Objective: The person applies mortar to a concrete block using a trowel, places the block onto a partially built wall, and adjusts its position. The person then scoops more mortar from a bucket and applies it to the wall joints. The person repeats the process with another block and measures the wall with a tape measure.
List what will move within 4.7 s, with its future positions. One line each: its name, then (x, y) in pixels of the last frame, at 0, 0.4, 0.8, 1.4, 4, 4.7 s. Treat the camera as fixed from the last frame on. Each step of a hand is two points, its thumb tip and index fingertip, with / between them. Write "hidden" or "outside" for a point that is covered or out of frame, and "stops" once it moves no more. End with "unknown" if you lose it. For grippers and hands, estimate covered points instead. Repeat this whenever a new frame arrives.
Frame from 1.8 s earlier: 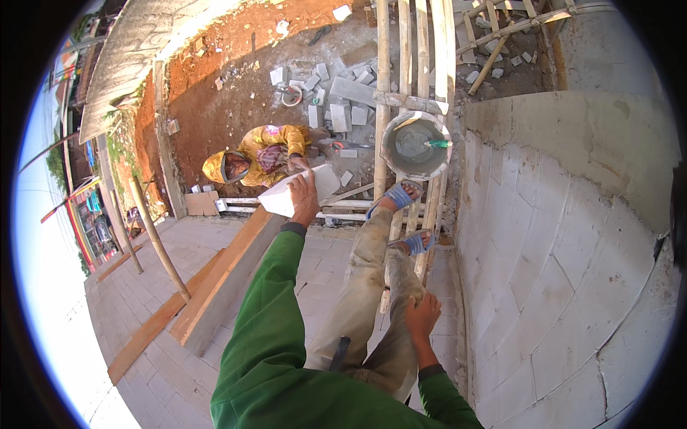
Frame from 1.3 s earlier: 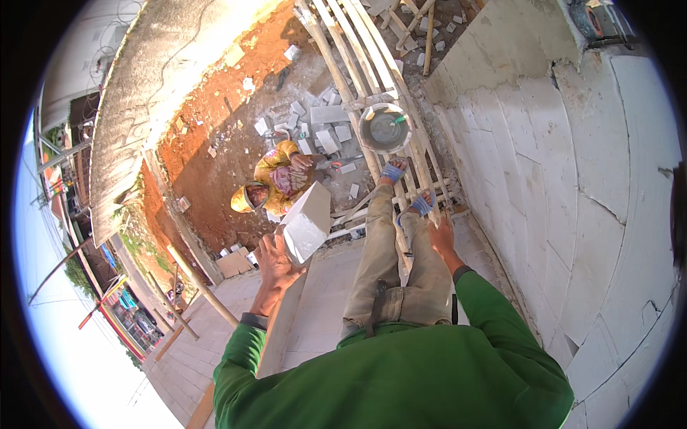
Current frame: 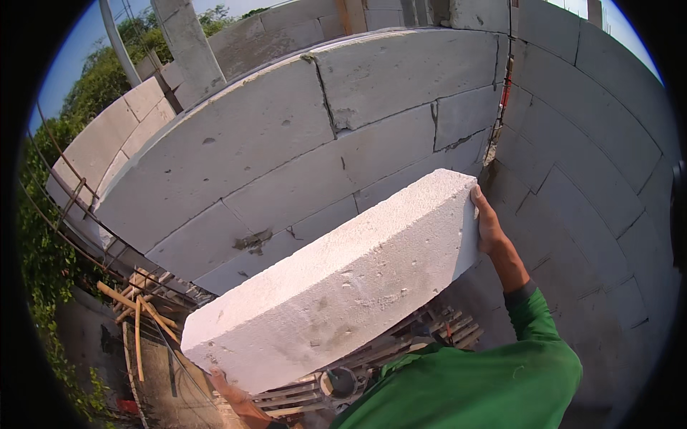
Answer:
large white concrete block: (335, 284) (333, 58) outside (326, 0) (309, 17) (320, 16)
left hand: (209, 368)/(200, 350) (133, 221)/(118, 227) (106, 95)/(123, 98) (137, 75)/(151, 78) (169, 77)/(166, 121) (138, 100)/(139, 126)
right hand: (476, 185)/(452, 189) (546, 43)/(513, 20) outside outside unknown

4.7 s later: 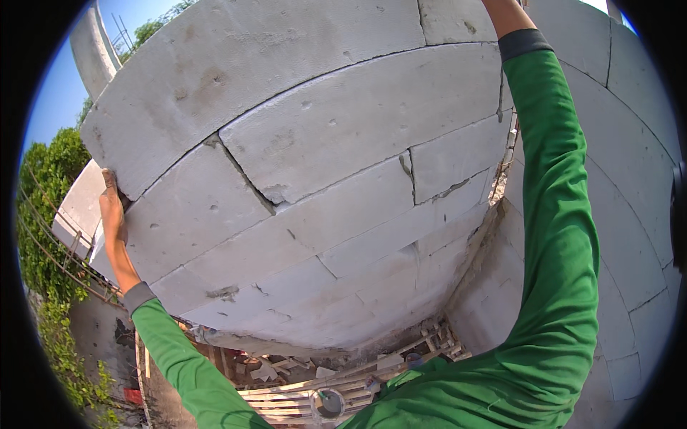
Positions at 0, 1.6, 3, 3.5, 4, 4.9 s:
large white concrete block: (247, 64) (255, 77) (223, 68) (221, 48) (233, 39) (235, 64)
left hand: (107, 172)/(119, 184) (140, 197)/(131, 176) (130, 179)/(139, 177) (143, 164)/(153, 174) (152, 175)/(156, 173) (180, 266)/(160, 255)

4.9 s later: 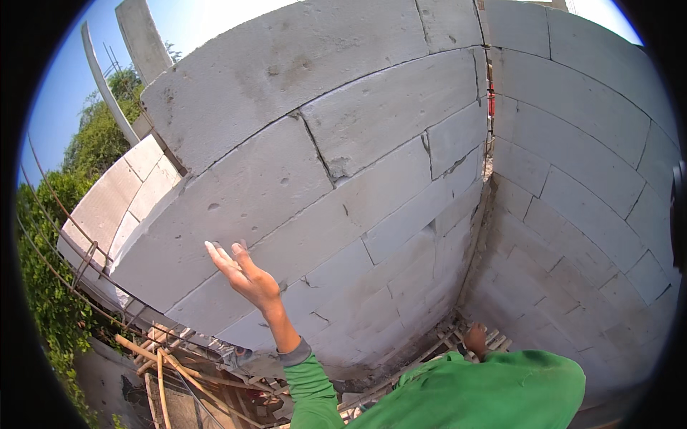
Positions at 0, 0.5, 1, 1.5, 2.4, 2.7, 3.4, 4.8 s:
tape measure with yellow blade: (234, 361) (234, 361) (234, 361) (234, 361) (234, 361) (234, 361) (265, 387) (149, 163)
left hand: (228, 262)/(198, 258) (377, 386)/(383, 385) (399, 404)/(397, 406) outside (336, 399)/(337, 399) (245, 367)/(234, 364) (273, 384)/(256, 384) (86, 249)/(90, 253)
right hand: (454, 339)/(459, 329) (478, 367)/(481, 367) (436, 314)/(438, 317) (443, 354)/(447, 351) (475, 341)/(474, 342) (497, 325)/(497, 322) (408, 365)/(413, 360) (314, 61)/(318, 55)

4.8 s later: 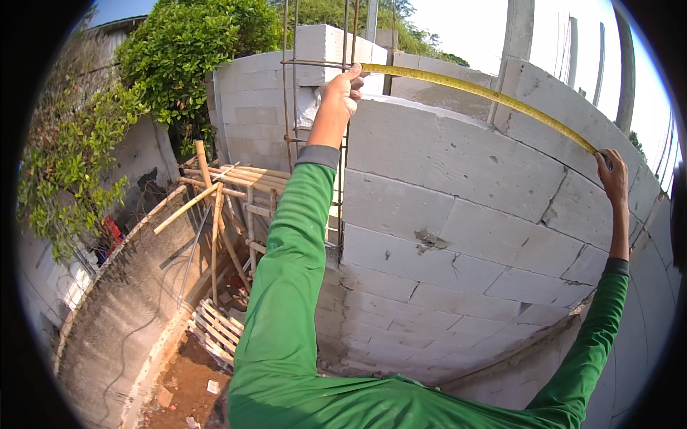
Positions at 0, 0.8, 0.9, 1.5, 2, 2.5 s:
tape measure with yellow blade: (488, 93) (488, 98) (489, 99) (485, 95) (483, 97) (449, 255)
left hand: (361, 66)/(357, 72) (348, 69)/(348, 78) (347, 70)/(347, 79) (345, 68)/(347, 72) (345, 70)/(346, 74) (375, 218)/(377, 218)
right hand: (599, 155)/(600, 153) (586, 146)/(588, 143) (585, 147)/(588, 143) (583, 145)/(586, 142) (583, 146)/(586, 144) (512, 290)/(512, 292)

